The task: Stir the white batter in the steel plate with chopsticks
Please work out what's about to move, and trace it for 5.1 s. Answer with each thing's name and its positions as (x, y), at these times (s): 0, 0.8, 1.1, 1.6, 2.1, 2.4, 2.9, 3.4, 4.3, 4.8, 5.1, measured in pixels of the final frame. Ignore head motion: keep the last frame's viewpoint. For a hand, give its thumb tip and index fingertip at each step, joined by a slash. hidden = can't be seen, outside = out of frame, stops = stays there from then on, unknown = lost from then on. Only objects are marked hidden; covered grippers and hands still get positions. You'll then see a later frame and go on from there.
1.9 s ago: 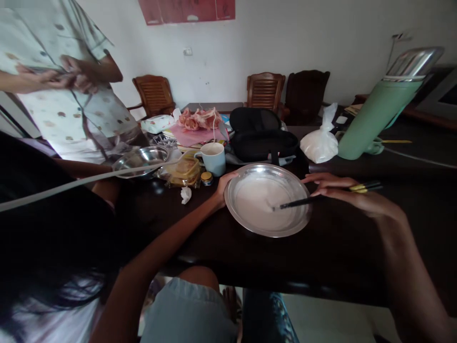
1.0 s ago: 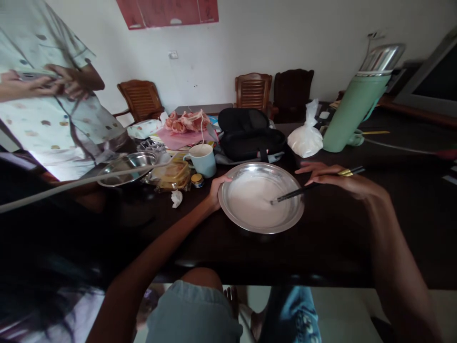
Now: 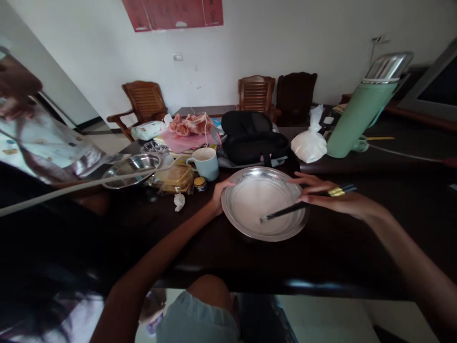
black chopsticks with gold bands: (306, 203) (316, 192) (284, 175) (282, 181) (283, 194) (311, 196) (298, 185) (299, 180) (291, 187) (294, 185) (293, 198)
right hand: (300, 195)/(295, 199) (308, 183)/(305, 188) (285, 174)/(282, 180) (282, 178)/(279, 183) (285, 189)/(283, 190) (308, 183)/(308, 190) (302, 177)/(302, 184) (300, 177)/(299, 184) (291, 182)/(289, 186) (294, 178)/(293, 185) (295, 189)/(294, 196)

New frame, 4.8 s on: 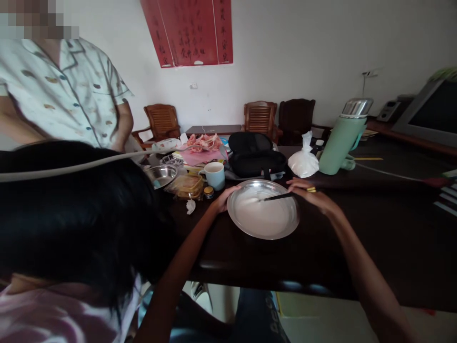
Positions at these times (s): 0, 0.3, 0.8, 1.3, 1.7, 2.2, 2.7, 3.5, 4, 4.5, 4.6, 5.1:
black chopsticks with gold bands: (290, 194) (288, 205) (284, 205) (286, 206) (302, 202) (296, 197) (293, 192) (288, 203) (286, 204) (286, 202) (278, 201) (280, 200)
right hand: (289, 189)/(289, 195) (289, 198)/(290, 204) (287, 198)/(285, 203) (288, 200)/(285, 205) (300, 192)/(298, 200) (295, 188)/(295, 196) (293, 184)/(292, 192) (289, 195)/(287, 201) (286, 195)/(285, 202) (287, 195)/(285, 201) (281, 196)/(279, 199) (284, 196)/(281, 199)

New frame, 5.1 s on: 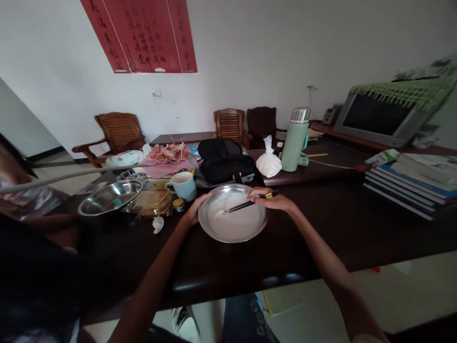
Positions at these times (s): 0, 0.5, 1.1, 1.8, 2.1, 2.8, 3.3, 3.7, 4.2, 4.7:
black chopsticks with gold bands: (251, 203) (252, 200) (264, 194) (262, 204) (264, 194) (253, 208) (251, 207) (252, 207) (251, 202) (264, 194)
right hand: (253, 199)/(251, 202) (254, 199)/(256, 200) (262, 192)/(266, 196) (259, 199)/(262, 204) (262, 192)/(264, 197) (254, 203)/(255, 206) (254, 202)/(255, 206) (255, 200)/(258, 206) (253, 200)/(255, 204) (260, 195)/(262, 200)

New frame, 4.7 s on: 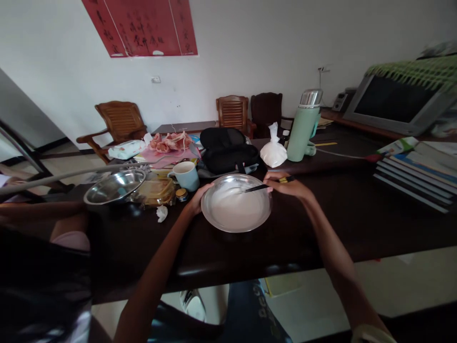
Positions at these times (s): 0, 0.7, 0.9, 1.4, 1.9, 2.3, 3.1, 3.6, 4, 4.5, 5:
black chopsticks with gold bands: (267, 186) (254, 201) (275, 190) (252, 200) (273, 191) (270, 196) (257, 202) (253, 189) (255, 189) (275, 192) (272, 208)
right hand: (263, 186)/(265, 191) (259, 195)/(262, 199) (263, 189)/(269, 195) (259, 194)/(263, 198) (261, 191)/(266, 195) (262, 192)/(265, 195) (261, 196)/(263, 200) (255, 191)/(260, 194) (257, 191)/(262, 196) (265, 192)/(270, 198) (263, 198)/(268, 204)

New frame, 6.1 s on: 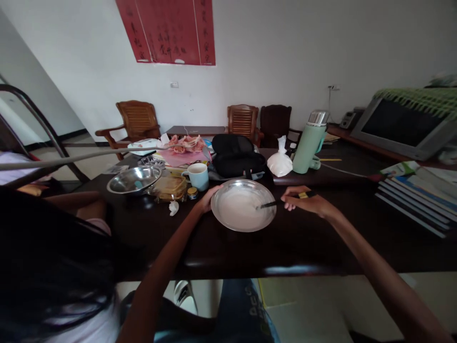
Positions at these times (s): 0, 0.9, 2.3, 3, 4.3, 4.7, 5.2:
black chopsticks with gold bands: (284, 200) (264, 206) (278, 195) (261, 194) (277, 194) (274, 194) (280, 210)

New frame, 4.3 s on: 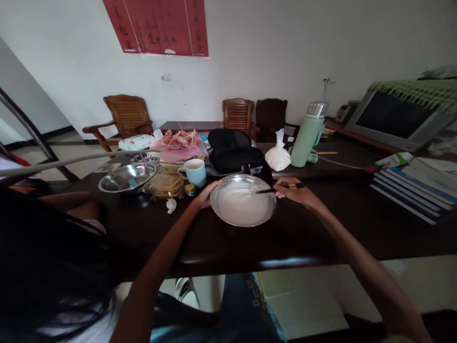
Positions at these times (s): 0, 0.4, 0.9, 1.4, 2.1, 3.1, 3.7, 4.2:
black chopsticks with gold bands: (276, 190) (273, 190) (280, 206) (263, 207) (285, 204) (250, 190) (276, 185) (274, 196)
right hand: (268, 190)/(271, 194) (264, 192)/(268, 194) (269, 199)/(270, 202) (266, 202)/(266, 206) (272, 199)/(273, 203) (255, 187)/(259, 192) (267, 179)/(276, 182) (268, 187)/(274, 190)

